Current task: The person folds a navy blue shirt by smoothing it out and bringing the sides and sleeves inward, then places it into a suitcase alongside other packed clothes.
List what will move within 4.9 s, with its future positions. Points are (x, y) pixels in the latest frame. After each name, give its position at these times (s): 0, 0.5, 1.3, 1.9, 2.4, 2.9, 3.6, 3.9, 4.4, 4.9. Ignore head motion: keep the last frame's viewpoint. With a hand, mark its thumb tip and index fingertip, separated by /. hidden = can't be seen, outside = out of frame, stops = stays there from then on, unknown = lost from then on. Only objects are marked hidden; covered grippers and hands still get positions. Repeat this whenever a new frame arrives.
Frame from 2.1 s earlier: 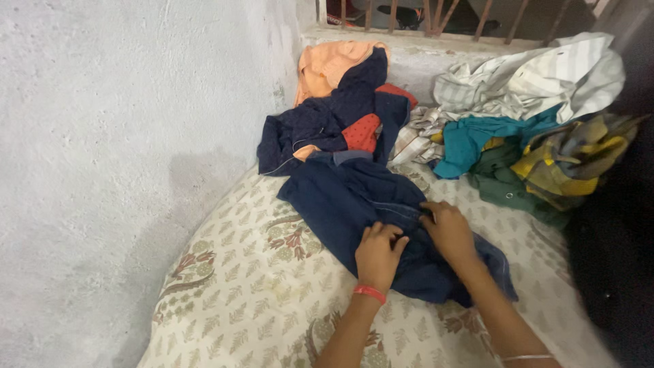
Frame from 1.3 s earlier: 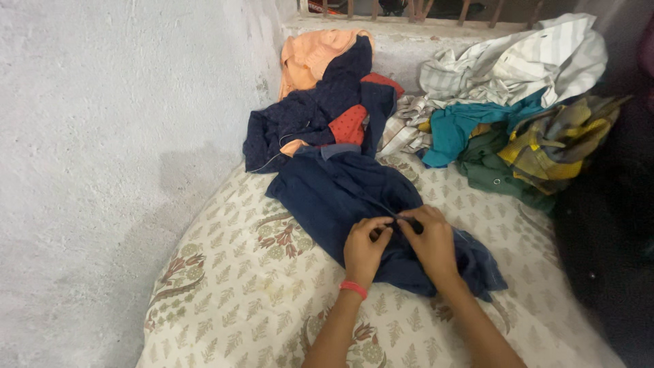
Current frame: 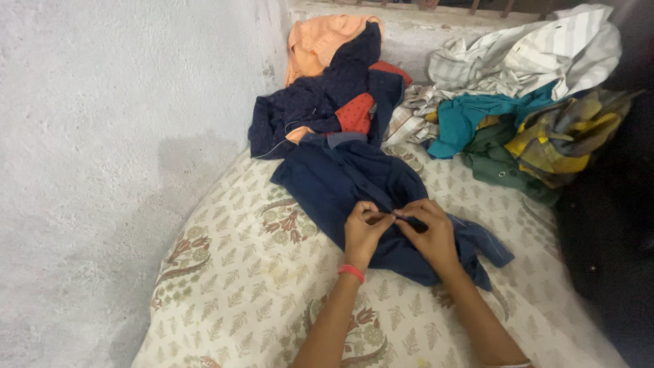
navy blue button-up shirt: (374, 198) (372, 200) (369, 199) (379, 206) (385, 196) (384, 201) (387, 202) (383, 203) (387, 200) (389, 203)
left hand: (391, 216)/(378, 213) (387, 218)/(388, 199) (391, 214)/(393, 205) (378, 197)/(378, 191) (382, 179)/(382, 172) (379, 179)/(380, 174) (389, 182)/(393, 171) (421, 218)/(417, 212) (426, 214)/(426, 209) (428, 215)/(415, 208)
right hand: (398, 223)/(399, 211) (399, 220)/(401, 209) (400, 216)/(404, 210) (446, 218)/(450, 203) (480, 214)/(476, 214) (490, 239)/(491, 215) (454, 219)/(448, 208) (431, 212)/(436, 200) (439, 216)/(445, 210) (436, 219)/(438, 210)

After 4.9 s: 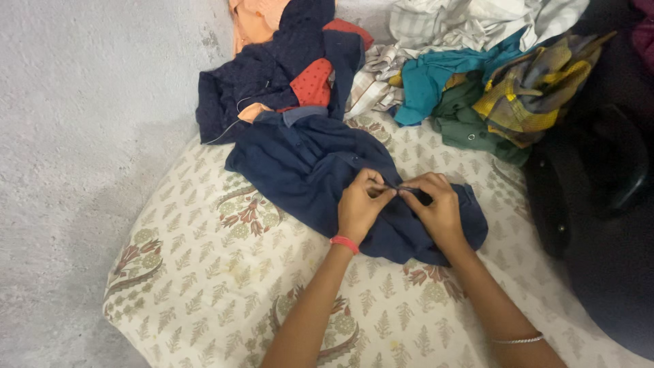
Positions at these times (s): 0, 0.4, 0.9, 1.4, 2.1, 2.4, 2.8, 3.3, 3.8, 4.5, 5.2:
left hand: (394, 192)/(380, 185) (390, 191)/(378, 185) (390, 190)/(388, 174) (395, 191)/(399, 178) (351, 169)/(349, 160) (342, 169)/(340, 159) (353, 174)/(357, 160) (359, 182)/(369, 170) (372, 172)/(375, 165) (380, 194)/(378, 187) (400, 195)/(403, 184)
right hand: (402, 195)/(404, 185) (397, 197)/(400, 187) (399, 193)/(403, 184) (405, 194)/(409, 187) (445, 184)/(448, 177) (386, 233)/(370, 210) (400, 202)/(396, 189) (407, 185)/(405, 177) (405, 189)/(404, 175) (398, 190)/(400, 179) (417, 182)/(425, 177)

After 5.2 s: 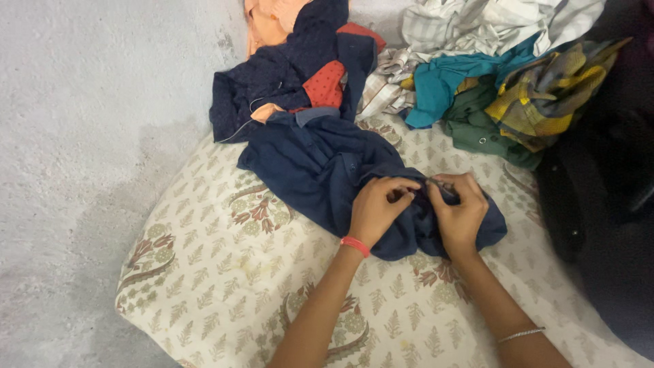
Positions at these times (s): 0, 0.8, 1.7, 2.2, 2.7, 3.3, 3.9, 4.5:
left hand: (412, 197)/(415, 186) (403, 189)/(392, 186) (400, 193)/(406, 173) (403, 193)/(404, 179) (406, 193)/(407, 182) (393, 187)/(395, 179) (348, 162)/(362, 144) (319, 152)/(316, 136)
right hand: (430, 184)/(437, 180) (411, 192)/(411, 181) (408, 196)/(413, 185) (413, 195)/(419, 187) (413, 194)/(421, 187) (425, 193)/(418, 183) (400, 200)/(414, 171) (402, 204)/(408, 169)

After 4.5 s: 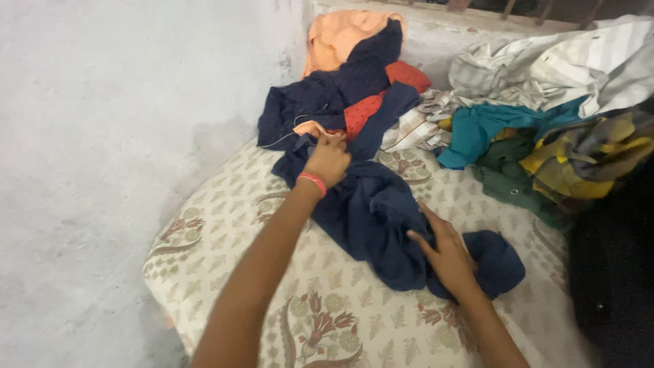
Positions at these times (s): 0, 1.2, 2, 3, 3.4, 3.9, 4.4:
navy blue button-up shirt: (378, 213) (387, 113) (381, 164) (366, 193) (349, 235) (355, 244) (363, 227)
left hand: (342, 171)/(342, 157) (311, 121)/(314, 88) (303, 165)/(289, 132) (292, 223)/(308, 204) (254, 224)/(267, 205) (294, 164)/(282, 156) (336, 189)/(338, 175)
right hand: (410, 235)/(423, 202) (488, 166)/(492, 132) (386, 217)/(390, 203) (440, 220)/(447, 213) (462, 268)/(472, 222) (422, 242)/(421, 229) (457, 215)/(464, 213)

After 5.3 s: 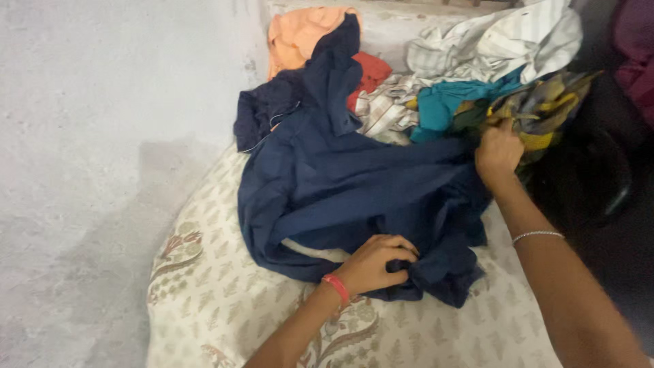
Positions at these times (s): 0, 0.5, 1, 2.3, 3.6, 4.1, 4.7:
navy blue button-up shirt: (358, 192) (357, 199) (355, 199) (370, 197) (369, 207) (358, 216) (332, 207)
left hand: (407, 277)/(416, 265) (319, 292)/(313, 271) (256, 185)/(251, 185) (445, 230)/(435, 230) (297, 248)/(313, 236) (257, 165)/(242, 174) (237, 168)/(231, 173)
right hand: (486, 146)/(489, 141) (409, 206)/(422, 184) (447, 199)/(444, 176) (498, 181)/(512, 161) (498, 272)/(489, 253) (390, 178)/(385, 182) (281, 139)/(267, 130)

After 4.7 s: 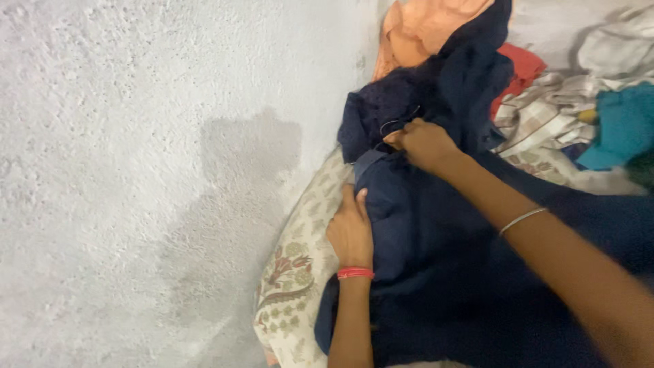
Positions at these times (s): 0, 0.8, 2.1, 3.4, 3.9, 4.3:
navy blue button-up shirt: (480, 256) (464, 257) (474, 245) (481, 250) (527, 267) (517, 267)
left hand: (362, 191)/(350, 193) (327, 205)/(323, 197) (468, 169)/(474, 143) (483, 199)/(487, 184) outside/(506, 336) outside/(545, 346)
right hand: (407, 154)/(390, 141) (419, 178)/(413, 175) (653, 186)/outside (619, 216)/(637, 188) outside/(576, 362) (617, 344)/(598, 326)

